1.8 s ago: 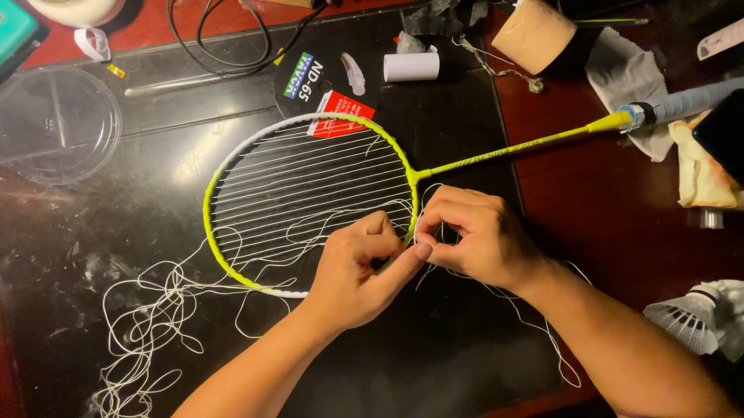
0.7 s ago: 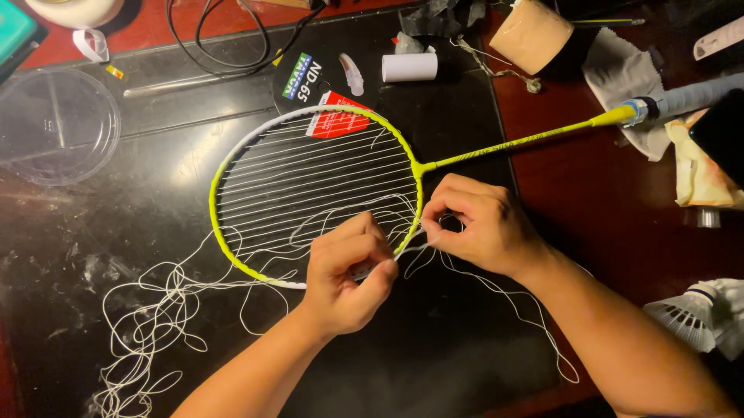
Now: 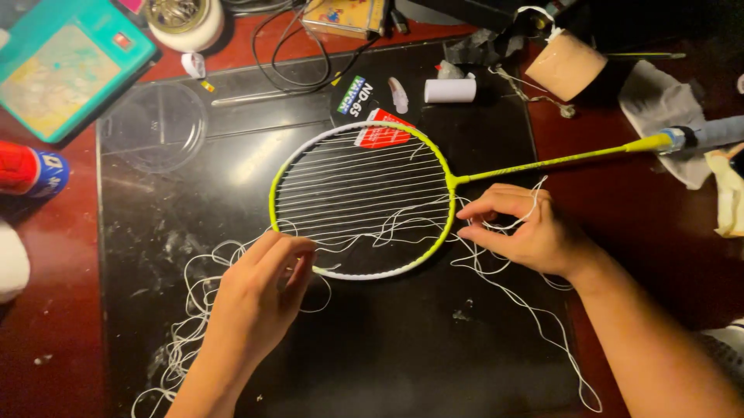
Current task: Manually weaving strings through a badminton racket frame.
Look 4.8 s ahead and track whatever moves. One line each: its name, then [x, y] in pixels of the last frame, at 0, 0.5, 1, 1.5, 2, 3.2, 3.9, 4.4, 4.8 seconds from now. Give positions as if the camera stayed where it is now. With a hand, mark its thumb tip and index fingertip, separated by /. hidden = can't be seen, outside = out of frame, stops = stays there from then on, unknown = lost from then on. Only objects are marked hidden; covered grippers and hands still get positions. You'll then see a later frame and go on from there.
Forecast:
yellow and white badminton racket: [452, 181] [452, 181] [452, 181] [452, 181] [452, 181] [440, 170] stops
long white racket string: [209, 284] [156, 303] [131, 309] [156, 288] [165, 307] [153, 293] [87, 317] [164, 287] [138, 312]
left hand: [310, 262]/[309, 248] [250, 260]/[270, 258] [249, 283]/[232, 280] [271, 317]/[242, 298] [293, 275]/[276, 256] [249, 274]/[238, 273] [183, 285]/[178, 279] [138, 292]/[147, 256] [276, 265]/[268, 259]
right hand: [465, 233]/[464, 218] [460, 246]/[455, 234] [458, 246]/[450, 230] [464, 246]/[456, 237] [456, 248]/[451, 237] [462, 237]/[470, 233] stops

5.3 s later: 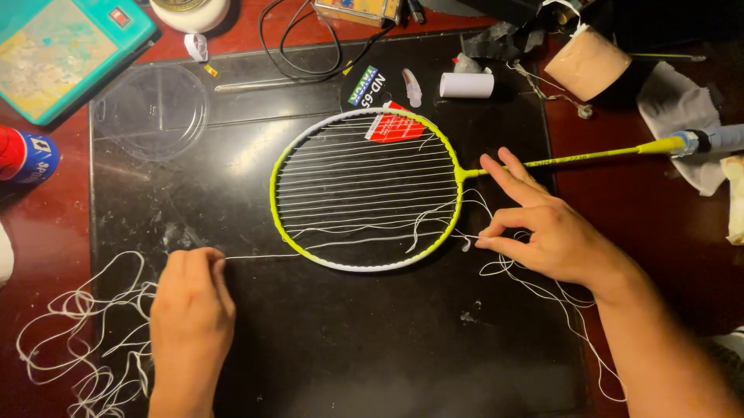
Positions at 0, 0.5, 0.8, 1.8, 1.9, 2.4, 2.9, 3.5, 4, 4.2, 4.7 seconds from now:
long white racket string: [122, 308] [89, 334] [77, 336] [161, 297] [160, 298] [59, 327] [124, 301] [146, 306] [140, 302] [140, 302] [110, 300]
left hand: [220, 260]/[215, 258] [171, 265]/[164, 269] [153, 268]/[147, 277] [303, 257]/[297, 254] [300, 257]/[292, 255] [139, 265]/[137, 272] [266, 261]/[260, 237] [293, 257]/[283, 261] [270, 260]/[259, 263] [268, 259]/[259, 260] [219, 256]/[215, 253]
right hand: [483, 247]/[495, 242] [486, 247]/[501, 242] [486, 248]/[500, 242] [483, 247]/[500, 241] [483, 248]/[499, 242] [485, 248]/[501, 242] [487, 247]/[506, 243] [490, 245]/[508, 240] [492, 240]/[514, 243] [493, 243]/[516, 244] [492, 258]/[513, 254]

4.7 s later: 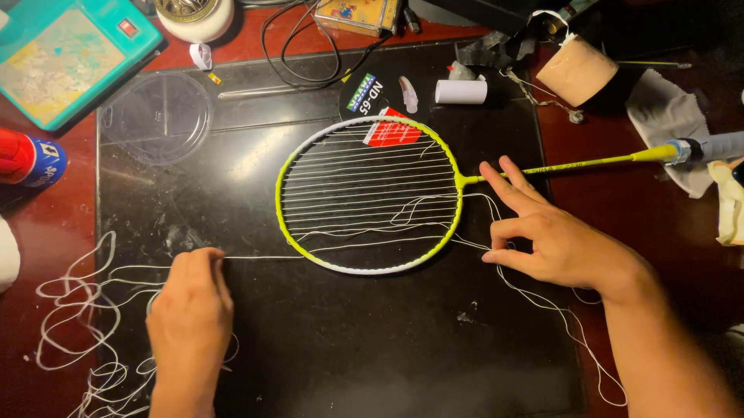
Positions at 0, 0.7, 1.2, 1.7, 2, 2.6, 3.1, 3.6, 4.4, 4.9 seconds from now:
long white racket string: [116, 302] [131, 314] [116, 311] [129, 302] [103, 309] [139, 315] [127, 305] [115, 326] [141, 326] [143, 325]
left hand: [221, 261]/[217, 258] [300, 266]/[286, 253] [225, 256]/[217, 259] [85, 308]/[81, 309] [219, 279]/[219, 246] [257, 250]/[245, 255] [102, 286]/[95, 297] [271, 273]/[257, 270] [280, 278]/[285, 255] [271, 280]/[285, 257]

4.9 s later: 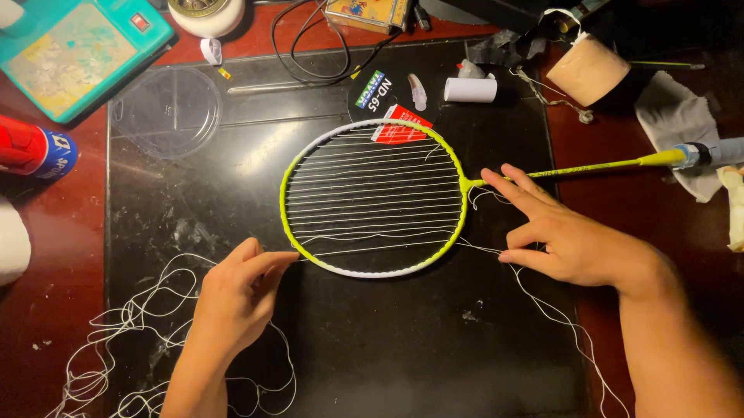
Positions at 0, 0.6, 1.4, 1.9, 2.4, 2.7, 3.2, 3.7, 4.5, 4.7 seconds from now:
long white racket string: [151, 319] [145, 313] [152, 324] [154, 320] [153, 319] [149, 323] [149, 322] [129, 310] [115, 327] [121, 330]
left hand: [277, 276]/[291, 254] [119, 286]/[122, 275] [318, 274]/[302, 269] [297, 265]/[286, 265] [291, 264]/[300, 290] [292, 255]/[275, 253] [313, 275]/[299, 265] [252, 291]/[240, 287] [297, 311]/[295, 257] [318, 287]/[299, 269]
right hand: [506, 264]/[525, 261] [499, 268]/[526, 264] [501, 266]/[524, 263] [501, 265]/[522, 264] [499, 262]/[516, 263] [500, 261]/[515, 260] [497, 258]/[506, 256] [497, 260]/[510, 256] [502, 248]/[507, 251] [501, 249]/[514, 255]

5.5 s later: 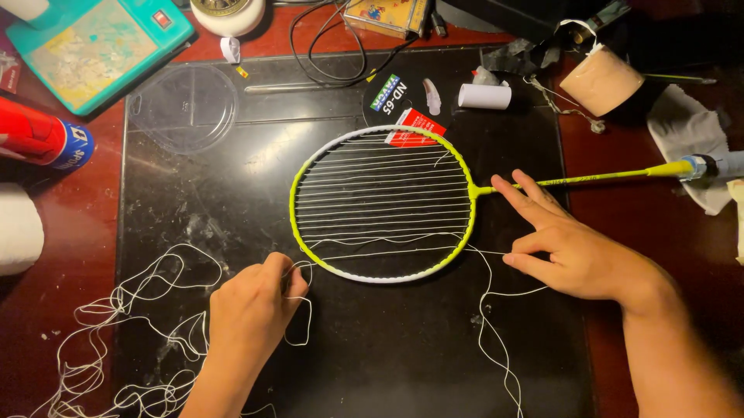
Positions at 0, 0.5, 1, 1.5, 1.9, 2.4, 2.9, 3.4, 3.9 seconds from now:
long white racket string: [145, 319] [149, 317] [149, 289] [163, 315] [164, 312] [110, 300] [121, 317] [169, 314] [164, 309]
left hand: [299, 272]/[285, 271] [279, 265]/[262, 271] [136, 281]/[129, 289] [324, 279]/[306, 265] [287, 275]/[274, 271] [78, 300]/[73, 309] [276, 281]/[266, 262] [304, 270]/[289, 267] [292, 273]/[278, 267]
right hand: [510, 265]/[530, 274] [508, 278]/[530, 275] [511, 282]/[526, 275] [511, 283]/[528, 277] [517, 281]/[526, 275] [522, 276]/[536, 271] [521, 274]/[537, 268] [522, 272]/[536, 268] [537, 255]/[555, 258]

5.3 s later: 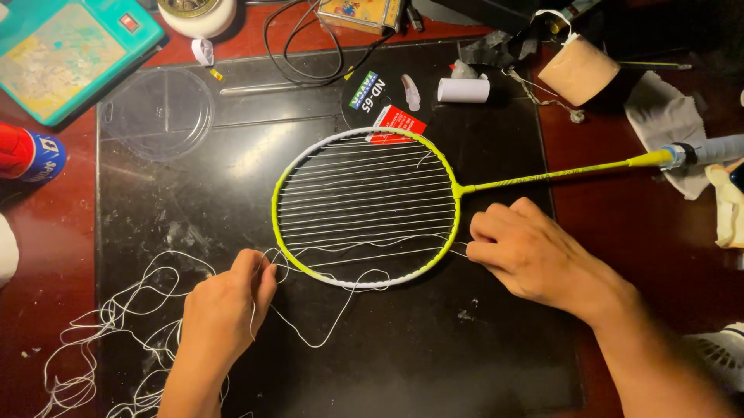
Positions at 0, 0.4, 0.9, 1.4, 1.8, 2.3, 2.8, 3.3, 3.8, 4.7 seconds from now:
long white racket string: [139, 319] [138, 322] [118, 301] [79, 306] [99, 335] [136, 337] [138, 343] [151, 331] [146, 338] [182, 349]
left hand: [273, 271]/[260, 265] [261, 270]/[249, 269] [79, 288]/[74, 297] [18, 316]/[18, 315] [271, 279]/[245, 278] [287, 287]/[273, 290] [287, 291]/[285, 276] [268, 307]/[271, 296] [261, 311]/[274, 281] [215, 312]/[181, 247]
right hand: [483, 267]/[482, 264] [477, 264]/[481, 257] [477, 267]/[483, 260] [472, 261]/[473, 240] [469, 261]/[473, 240] [468, 262]/[473, 240] [476, 230]/[465, 191] [485, 199]/[487, 187] [487, 197]/[489, 188] [482, 190]/[482, 170]

